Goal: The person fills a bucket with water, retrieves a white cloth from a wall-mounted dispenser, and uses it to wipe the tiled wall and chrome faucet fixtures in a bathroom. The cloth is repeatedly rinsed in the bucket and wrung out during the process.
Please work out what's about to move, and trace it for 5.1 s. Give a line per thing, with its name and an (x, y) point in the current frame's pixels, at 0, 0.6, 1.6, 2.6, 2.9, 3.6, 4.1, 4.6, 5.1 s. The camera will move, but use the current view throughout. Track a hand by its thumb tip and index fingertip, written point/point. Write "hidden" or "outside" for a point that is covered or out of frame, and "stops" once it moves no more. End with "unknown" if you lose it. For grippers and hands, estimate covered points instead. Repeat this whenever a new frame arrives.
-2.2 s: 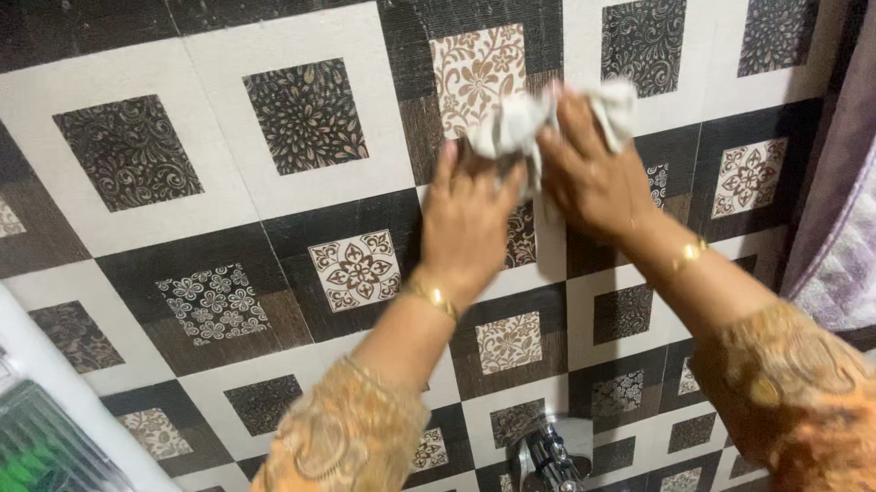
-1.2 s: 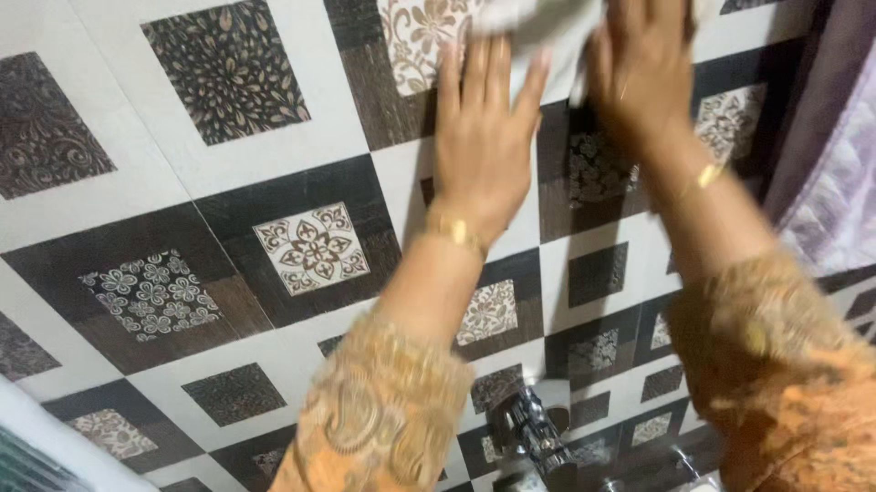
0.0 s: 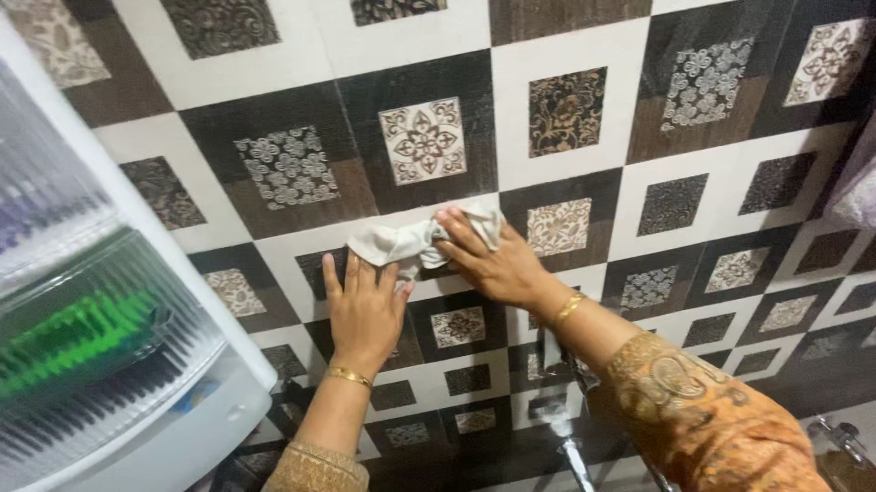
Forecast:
white cloth: (418, 238) (320, 101) (305, 169) (522, 76) (606, 103) (495, 76) (416, 329) (338, 234) (386, 399)
left hand: (411, 285)/(395, 258) (327, 162)/(283, 135) (339, 220)/(274, 191) (526, 160)/(505, 98) (567, 215)/(555, 165) (486, 134)/(457, 91) (428, 362)/(402, 341) (362, 302)/(318, 275) (408, 439)/(377, 412)
right hand: (454, 264)/(436, 237) (374, 122)/(347, 85) (345, 204)/(308, 166) unknown

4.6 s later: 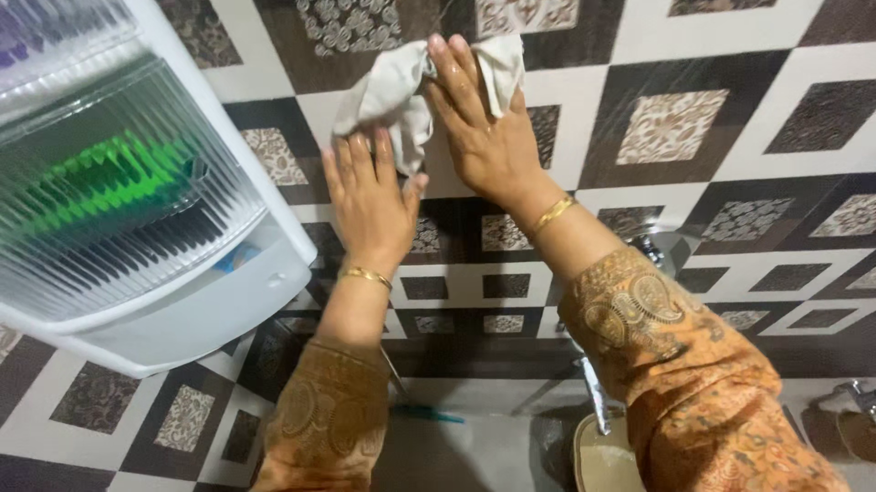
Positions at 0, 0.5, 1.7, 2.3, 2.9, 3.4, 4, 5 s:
white cloth: (411, 90) (429, 280) (565, 224) (737, 228) (819, 102) (845, 262) (766, 251) (707, 232)
left hand: (427, 179)/(380, 138) (446, 320)/(418, 289) (535, 289)/(531, 252) (681, 288)/(686, 235) (785, 201)/(804, 147) (738, 312)/(768, 274) (702, 319)/(699, 287) (626, 325)/(619, 296)
right hand: (455, 126)/(424, 90) (475, 293)/(440, 275) (567, 247)/(569, 212) (742, 241)/(784, 198) (862, 120)/outside (809, 260)/(861, 257) (751, 274)/(763, 252) (684, 257)/(693, 236)

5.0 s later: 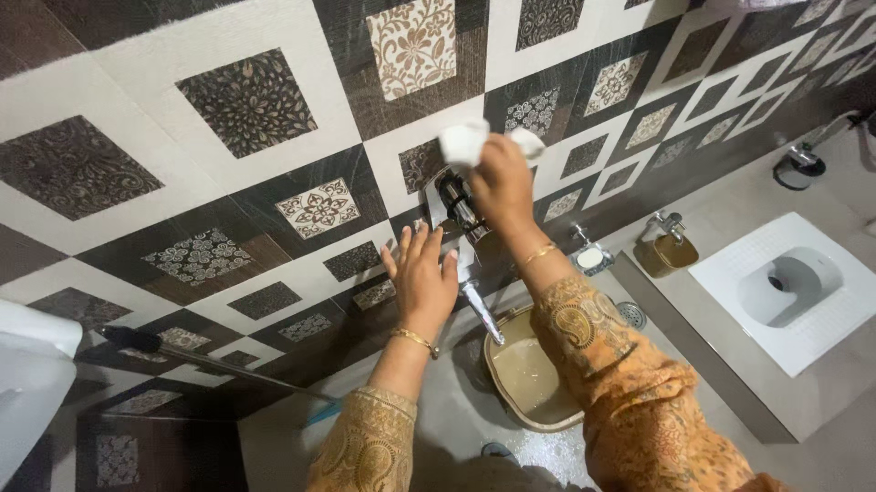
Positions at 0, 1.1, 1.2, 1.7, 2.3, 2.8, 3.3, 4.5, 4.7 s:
white cloth: (479, 144) (449, 222) (458, 215) (482, 221) (494, 249) (534, 250) (459, 192) (533, 209) (498, 192)
left hand: (453, 255)/(439, 231) (433, 278)/(433, 263) (441, 279)/(440, 263) (457, 273)/(448, 243) (457, 280)/(459, 262) (452, 287)/(449, 265) (442, 284)/(437, 268) (452, 291)/(452, 274) (464, 303)/(462, 286)
right hand: (472, 174)/(469, 152) (454, 247)/(459, 213) (457, 237)/(472, 206) (497, 215)/(488, 225) (463, 267)/(494, 246) (523, 274)/(529, 255) (464, 211)/(481, 174) (524, 215)/(530, 198) (496, 217)/(503, 192)

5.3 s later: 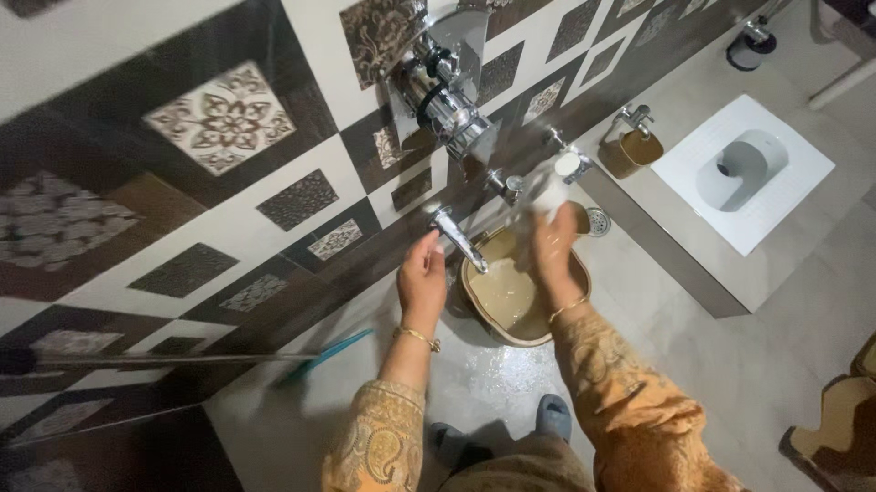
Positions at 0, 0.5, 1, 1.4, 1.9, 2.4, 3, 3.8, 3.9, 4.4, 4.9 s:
white cloth: (549, 195) (458, 243) (442, 223) (454, 250) (488, 239) (489, 186) (505, 202) (504, 221) (506, 222) (515, 213) (499, 206)
left hand: (440, 249)/(437, 234) (457, 283)/(452, 273) (452, 282)/(447, 272) (460, 280)/(453, 268) (473, 277)/(460, 263) (495, 246)/(489, 230) (502, 241)/(494, 226) (500, 229)/(487, 215) (502, 228)/(489, 216) (510, 235)/(501, 221) (502, 232)/(497, 223)
right hand: (538, 200)/(544, 188) (464, 258)/(462, 230) (445, 223)/(458, 220) (462, 264)/(467, 238) (516, 248)/(504, 230) (492, 187)/(495, 173) (524, 195)/(524, 189) (488, 204)/(487, 189) (489, 204)/(488, 190) (515, 187)/(513, 188) (488, 174)/(474, 187)

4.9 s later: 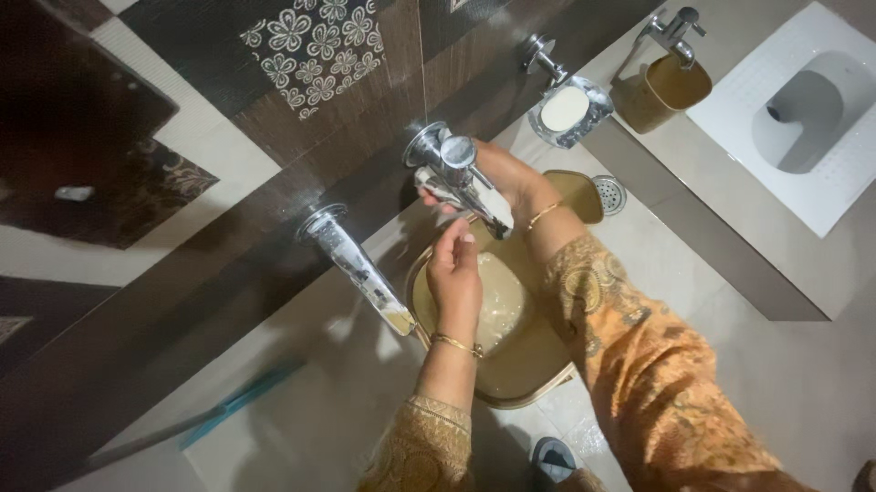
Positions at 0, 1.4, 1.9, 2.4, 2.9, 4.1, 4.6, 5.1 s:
white cloth: (465, 195) (502, 233) (610, 209) (619, 205) (607, 208) (764, 257) outside outside
white oval soap bar: (564, 108) (564, 108) (564, 108) (571, 131) (577, 144) (734, 206) outside outside
left hand: (470, 238)/(464, 221) (463, 271)/(443, 251) (554, 218)/(541, 195) (570, 182)/(554, 141) (559, 182)/(569, 155) (685, 217)/(680, 190) outside outside
right hand: (447, 142)/(425, 162) (494, 216)/(487, 211) (620, 189)/(609, 172) (630, 197)/(621, 185) (618, 205)/(610, 191) (805, 225)/(788, 206) outside outside

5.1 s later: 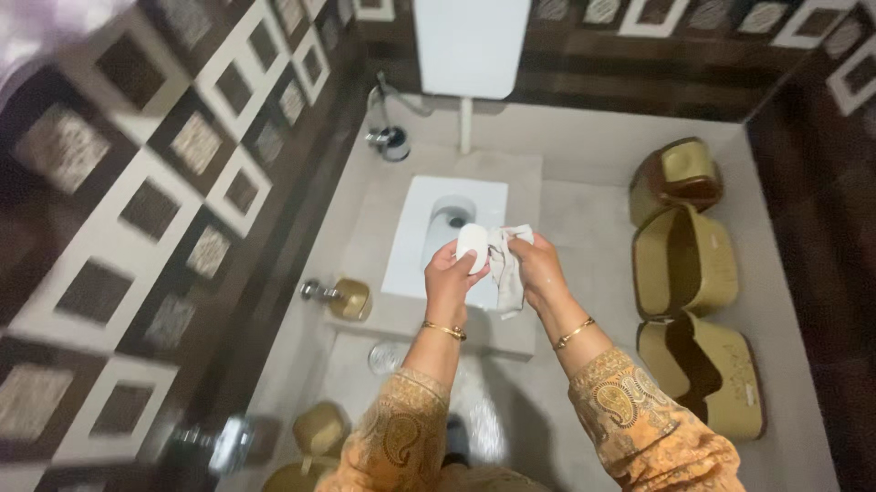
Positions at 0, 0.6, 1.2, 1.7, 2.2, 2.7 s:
white cloth: (508, 262) (558, 148) (469, 40) (425, 17) (410, 17) (398, 59)
white oval soap bar: (472, 247) (527, 120) outside outside outside outside
left hand: (472, 252)/(473, 240) (526, 139)/(532, 114) (424, 0)/outside outside outside (309, 6)/outside
right hand: (510, 240)/(499, 232) (567, 124)/(558, 113) (476, 6)/outside outside outside (405, 31)/(390, 21)

